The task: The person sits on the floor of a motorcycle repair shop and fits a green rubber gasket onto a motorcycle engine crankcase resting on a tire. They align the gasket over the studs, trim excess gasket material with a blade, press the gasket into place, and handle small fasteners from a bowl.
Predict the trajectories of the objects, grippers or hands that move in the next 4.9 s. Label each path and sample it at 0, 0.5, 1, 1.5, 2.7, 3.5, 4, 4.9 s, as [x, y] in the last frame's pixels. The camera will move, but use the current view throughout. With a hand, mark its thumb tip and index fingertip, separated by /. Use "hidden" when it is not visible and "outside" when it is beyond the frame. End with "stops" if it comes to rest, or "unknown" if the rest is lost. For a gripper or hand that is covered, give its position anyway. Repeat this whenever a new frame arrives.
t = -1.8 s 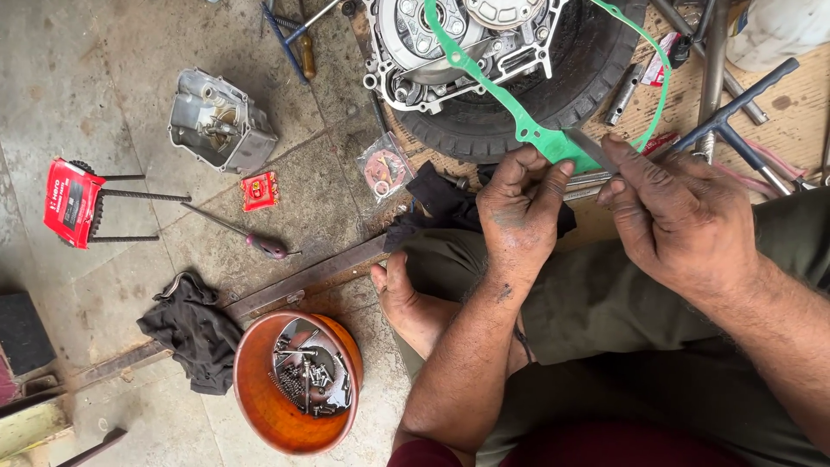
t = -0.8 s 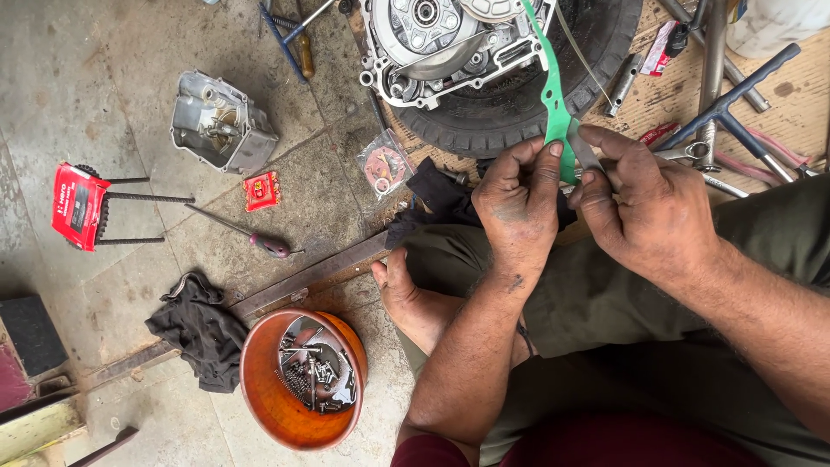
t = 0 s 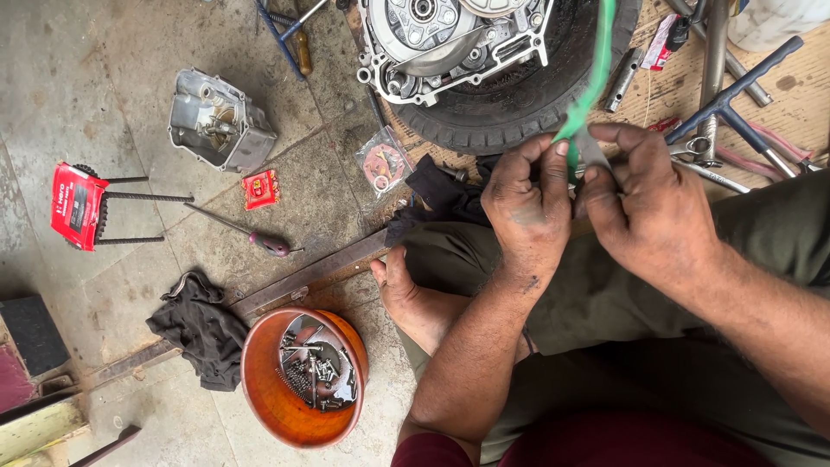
left hand: [559, 146]/[552, 142] [567, 151]/[564, 147] [564, 151]/[559, 155] [569, 157]/[566, 158] [566, 163]/[553, 137] [565, 167]/[548, 139] [564, 163]/[541, 125] [560, 165]/[538, 132]
right hand: [597, 174]/[613, 142] [593, 170]/[612, 142] [599, 183]/[622, 160] [585, 172]/[611, 143] [591, 167]/[613, 148] [588, 182]/[611, 160] [598, 166]/[616, 150] [586, 181]/[605, 163]

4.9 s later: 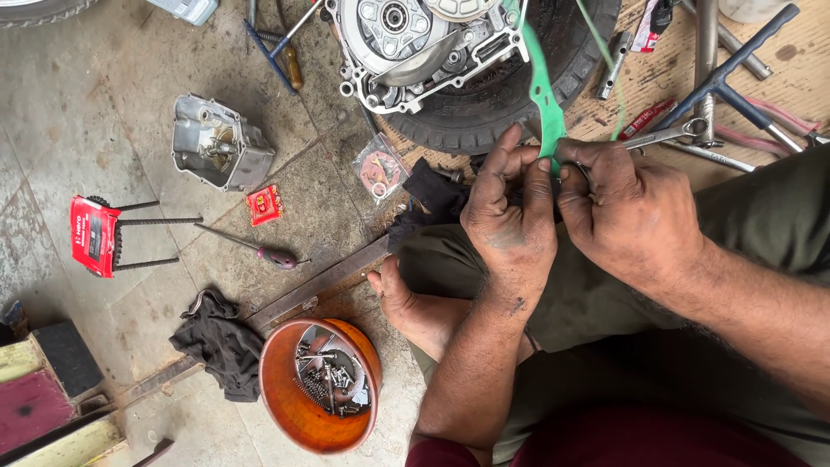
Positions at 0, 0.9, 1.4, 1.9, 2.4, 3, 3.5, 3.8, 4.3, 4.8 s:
green crankcase gasket: [551, 122] [547, 120] [546, 120] [524, 121] [537, 120] [519, 114] [482, 126] [436, 165] [508, 141] [504, 79]
flat steel blade: hidden hidden hidden [574, 127] [592, 130] [600, 76] [635, 167] hidden hidden hidden
small green gasket scrap: hidden hidden hidden hidden [561, 149] [617, 92] [596, 182] [588, 216] stops
left hand: [540, 162]/[514, 131] [532, 162]/[509, 131] [535, 163]/[511, 130] [522, 163]/[495, 132] [534, 164]/[521, 131] [525, 159]/[512, 124] [488, 158]/[477, 141] [476, 173]/[449, 157] [452, 161]/[440, 147] [392, 125]/[378, 115]
right hand: [568, 177]/[585, 157] [562, 179]/[578, 158] [561, 181]/[577, 161] [593, 152]/[602, 136] [607, 154]/[599, 142] [632, 121]/[634, 112] [698, 169]/[666, 170] [625, 159]/[623, 101] [583, 85]/[574, 42] outside

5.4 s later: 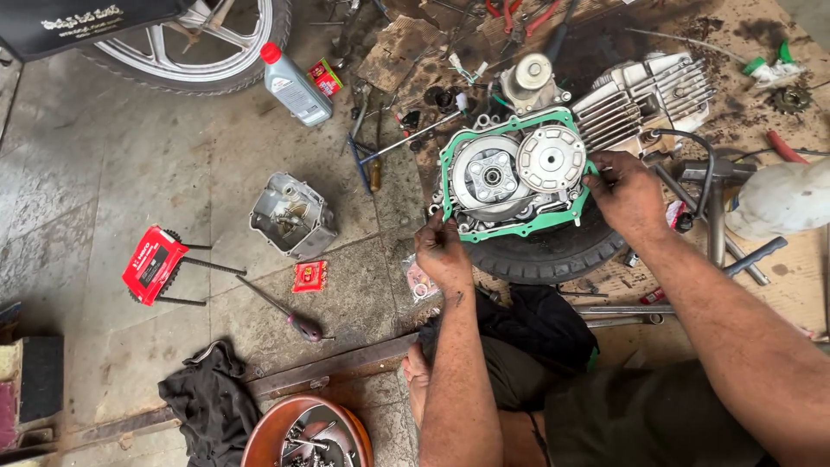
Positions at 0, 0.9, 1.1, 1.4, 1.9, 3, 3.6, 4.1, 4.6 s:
green crankcase gasket: [550, 221] [556, 220] [557, 226] [561, 214] [557, 221] [543, 226] [537, 228] stops
left hand: [451, 224]/[448, 219] [450, 223]/[443, 217] [453, 220]/[440, 214] [551, 233]/[547, 226] [569, 222]/[572, 221] [574, 223]/[570, 213] stops
right hand: [585, 180]/[594, 161] [598, 200]/[606, 167] [601, 200]/[608, 170] [604, 192]/[605, 171] [620, 224]/[617, 218] [657, 270]/[663, 272] [595, 215]/[596, 221] [587, 218]/[589, 231] [584, 219]/[583, 229]

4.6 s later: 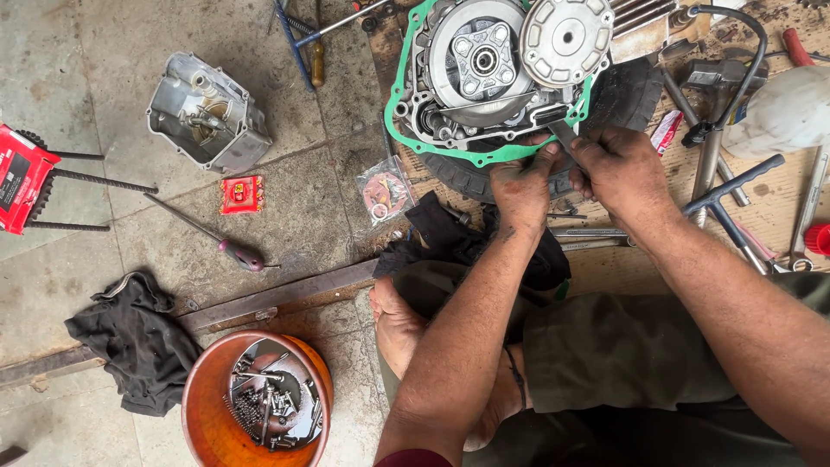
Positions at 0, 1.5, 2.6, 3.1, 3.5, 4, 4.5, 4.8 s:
flat steel blade: [565, 135] [565, 138] [556, 150] [565, 131] [559, 132] [559, 134] [559, 141] [560, 131]
right hand: [575, 144]/[571, 156] [571, 151]/[572, 168] [563, 160]/[565, 175] [573, 143]/[576, 159] [569, 141]/[571, 155] [568, 143]/[568, 160] [567, 149]/[568, 165] [570, 143]/[569, 157]

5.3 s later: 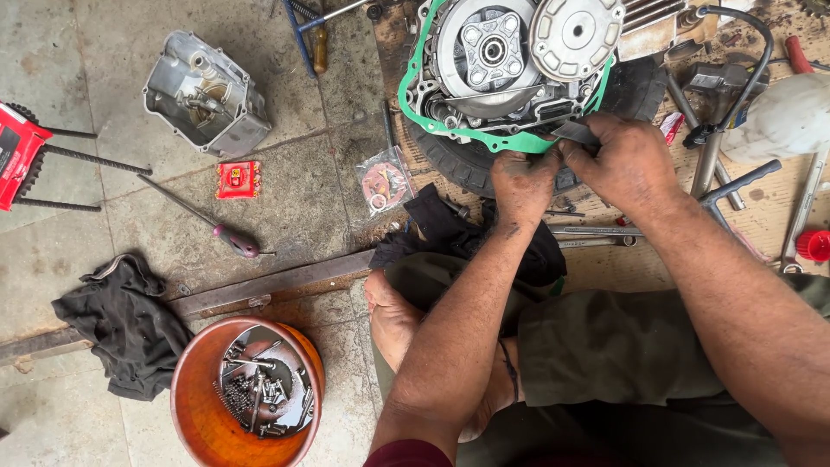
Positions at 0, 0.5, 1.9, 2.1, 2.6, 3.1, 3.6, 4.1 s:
green crankcase gasket: [527, 143] [532, 147] [528, 145] [525, 143] [545, 127] [553, 133] [545, 137] [554, 131]
flat steel blade: [575, 134] [563, 129] [624, 150] [633, 129] [660, 71] [639, 76] [636, 82] [648, 70]
left hand: [560, 149]/[559, 151] [557, 154]/[557, 164] [566, 150]/[567, 142] [564, 149]/[565, 138] [559, 140]/[551, 136] [425, 139]/[409, 135] [430, 143]/[408, 131] [437, 139]/[422, 122]
right hand: [567, 148]/[586, 143] [560, 149]/[589, 142] [607, 161]/[628, 158] [624, 189]/[638, 190] [611, 105]/[636, 100] [604, 100]/[623, 102] [605, 102]/[622, 100] [607, 94]/[622, 102]

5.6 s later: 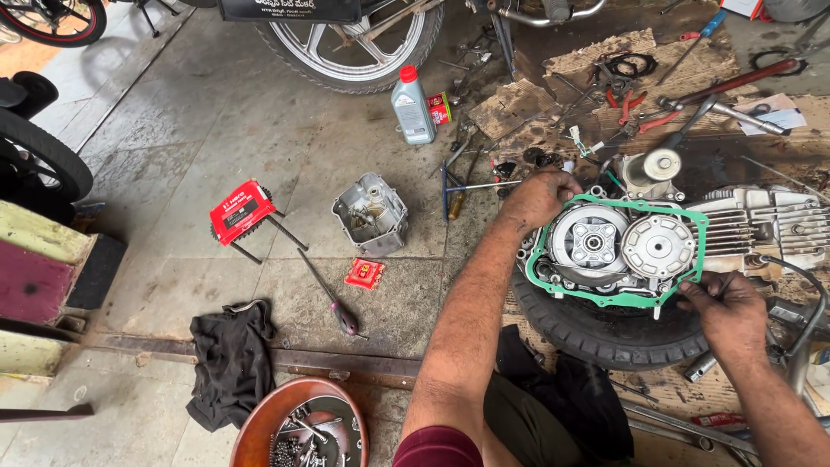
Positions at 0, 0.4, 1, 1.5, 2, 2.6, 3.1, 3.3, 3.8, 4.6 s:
green crankcase gasket: [629, 300] [629, 295] [634, 302] [631, 306] [630, 308] [626, 310] [618, 309] [616, 309] [620, 296] [615, 288]
flat steel blade: [724, 285] [728, 278] [729, 280] [727, 279] [730, 280] [729, 289] [718, 290] [716, 293] [707, 278] [681, 283]
left hand: [574, 196]/[579, 193] [577, 193]/[582, 182] [577, 201]/[589, 192] [570, 203]/[578, 199] [566, 202]/[580, 195] [568, 206]/[573, 202] [559, 202]/[562, 200] [553, 208]/[553, 198] [539, 212]/[541, 203] [531, 218]/[540, 193]
right hand: [689, 286]/[708, 294] [692, 283]/[708, 287] [687, 285]/[700, 288] [686, 289]/[703, 292] [690, 291]/[704, 292] [686, 297]/[692, 299] [679, 296]/[691, 304] [679, 296]/[688, 305] [674, 280]/[693, 285] [649, 295]/[664, 298]

